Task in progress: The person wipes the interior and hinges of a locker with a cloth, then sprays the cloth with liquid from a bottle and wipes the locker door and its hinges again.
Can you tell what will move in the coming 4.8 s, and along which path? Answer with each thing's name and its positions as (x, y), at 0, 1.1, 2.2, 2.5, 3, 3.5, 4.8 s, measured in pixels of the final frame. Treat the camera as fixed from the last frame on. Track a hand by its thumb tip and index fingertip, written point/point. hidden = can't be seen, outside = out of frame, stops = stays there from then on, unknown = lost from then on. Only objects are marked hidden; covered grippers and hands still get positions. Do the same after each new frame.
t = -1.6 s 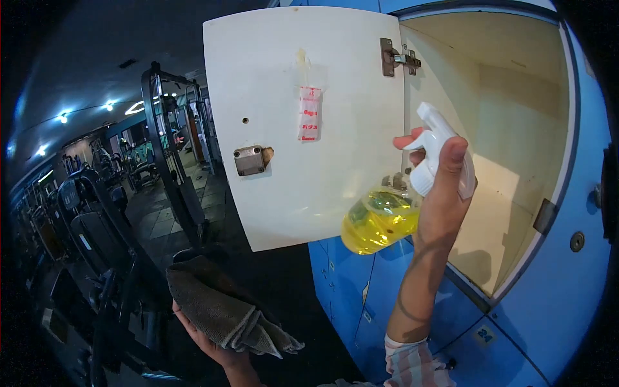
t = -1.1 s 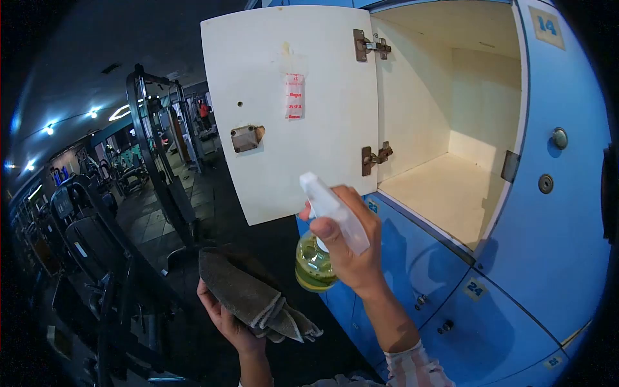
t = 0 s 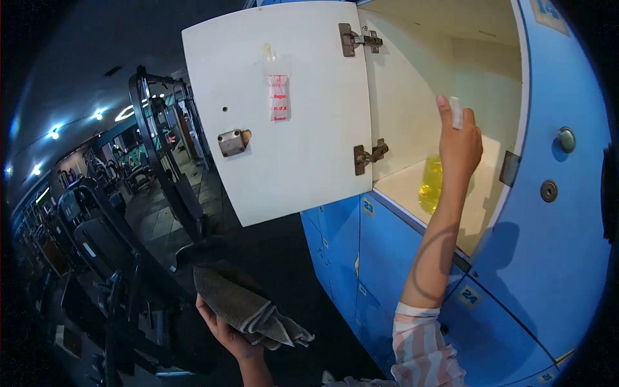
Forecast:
spray bottle with yellow liquid: (435, 174) (446, 163) stops
dark gray cloth: (246, 309) (273, 242) (312, 256) (323, 268) (328, 222) (347, 44) (267, 44)
left hand: (220, 310)/(206, 290) (265, 254)/(240, 238) (323, 259)/(295, 245) (314, 251)/(298, 233) (279, 214)/(262, 200) (211, 157)/(222, 150) (212, 157)/(226, 153)
right hand: (436, 99)/(454, 120) (300, 268)/(292, 233) (318, 244)/(308, 240) (328, 235)/(317, 235) (325, 217)/(350, 180) (311, 16)/outside (203, 45)/(193, 31)

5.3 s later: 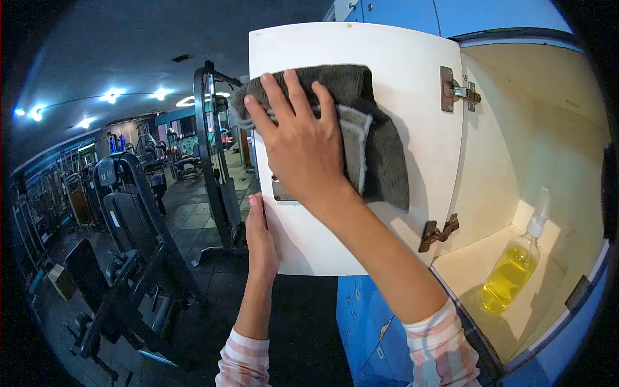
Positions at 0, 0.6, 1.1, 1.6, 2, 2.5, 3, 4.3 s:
dark gray cloth: (346, 126) (336, 187) (343, 198) (407, 105) (474, 112) (503, 127) (514, 153) (464, 135)
left hand: (250, 196)/(276, 190) (219, 208)/(273, 188) (221, 208)/(273, 190) (229, 207)/(275, 191) (229, 208)/(271, 191) (225, 212)/(267, 193) (226, 211)/(266, 193) (230, 210)/(266, 192)
right hand: (272, 125)/(255, 100) (266, 184)/(259, 160) (272, 180)/(270, 160) (332, 66)/(325, 59) (418, 55)/(410, 39) (463, 64)/(456, 45) (482, 75)/(471, 61) (459, 66)/(454, 50)

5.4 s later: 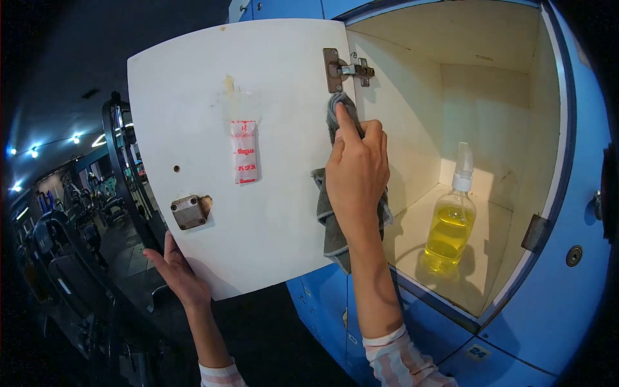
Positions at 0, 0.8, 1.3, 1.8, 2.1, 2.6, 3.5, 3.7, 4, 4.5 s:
dark gray cloth: (343, 189) (357, 168) (361, 174) (359, 182) (362, 179) (360, 173) (357, 167) (356, 179) (365, 175) (401, 127)
right hand: (342, 138)/(343, 110) (361, 115)/(356, 88) (363, 126)/(358, 100) (361, 132)/(358, 106) (364, 128)/(357, 104) (366, 116)/(360, 94) (363, 113)/(357, 90) (361, 129)/(355, 103) (367, 118)/(358, 99) (378, 56)/(368, 51)

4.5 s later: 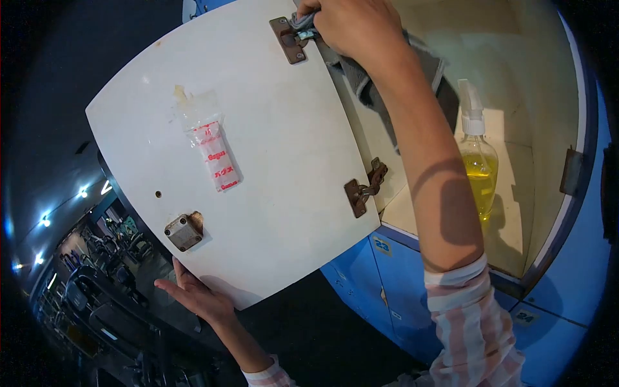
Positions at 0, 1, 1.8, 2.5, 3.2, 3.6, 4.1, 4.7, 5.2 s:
dark gray cloth: (382, 77) (372, 71) (363, 96) (336, 170) (292, 145) (299, 147) (296, 142) (300, 144) (359, 281)
right hand: (326, 7)/(315, 7) (303, 4)/(304, 7) (308, 3)/(315, 3) (302, 96)/(292, 76) (269, 60)/(273, 38) (275, 67)/(275, 46) (265, 64)/(273, 42) (277, 64)/(276, 44) (352, 241)/(346, 223)

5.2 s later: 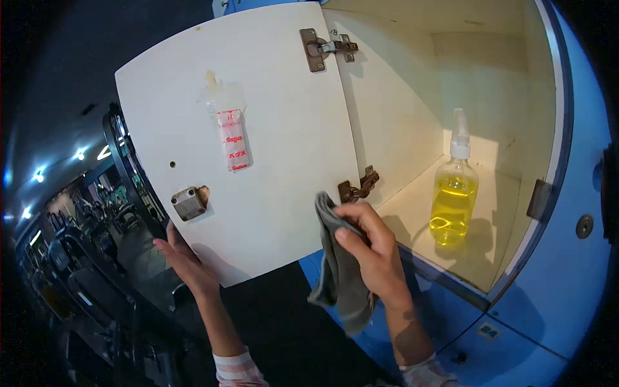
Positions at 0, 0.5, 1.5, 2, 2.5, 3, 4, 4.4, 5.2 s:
dark gray cloth: (340, 266) (344, 332) (396, 308) (353, 151) (343, 143) (343, 142) (340, 145) (367, 141) (348, 142)
left hand: (153, 243)/(176, 213) (343, 315)/(324, 281) (281, 300)/(274, 295) (202, 242)/(189, 231) (205, 242)/(198, 233) stops
right hand: (339, 231)/(336, 215) (333, 310)/(334, 298) (414, 233)/(397, 235) (362, 26)/(370, 21) (328, 21)/(332, 12) (333, 23)/(338, 17) (328, 22)/(330, 16) (352, 24)/(345, 17) (332, 15)/(331, 14)

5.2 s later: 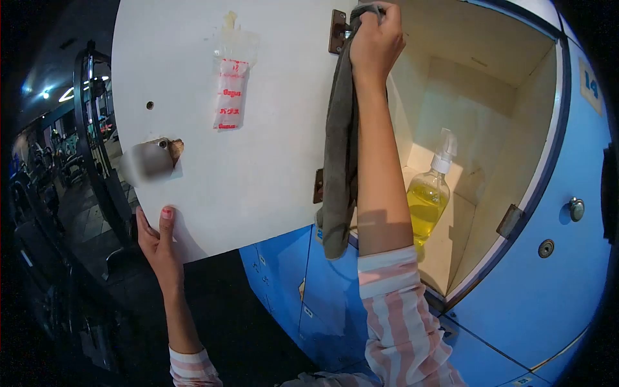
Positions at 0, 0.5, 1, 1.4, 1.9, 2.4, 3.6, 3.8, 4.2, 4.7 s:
right hand: (374, 10)/(372, 8) (372, 19)/(374, 14) (375, 20)/(374, 13) (374, 20)/(377, 15) (370, 21)/(374, 15) (377, 22)/(377, 17) (383, 24)/(384, 19) (376, 19)/(377, 14) (376, 20)/(377, 12) (381, 27)/(386, 23)

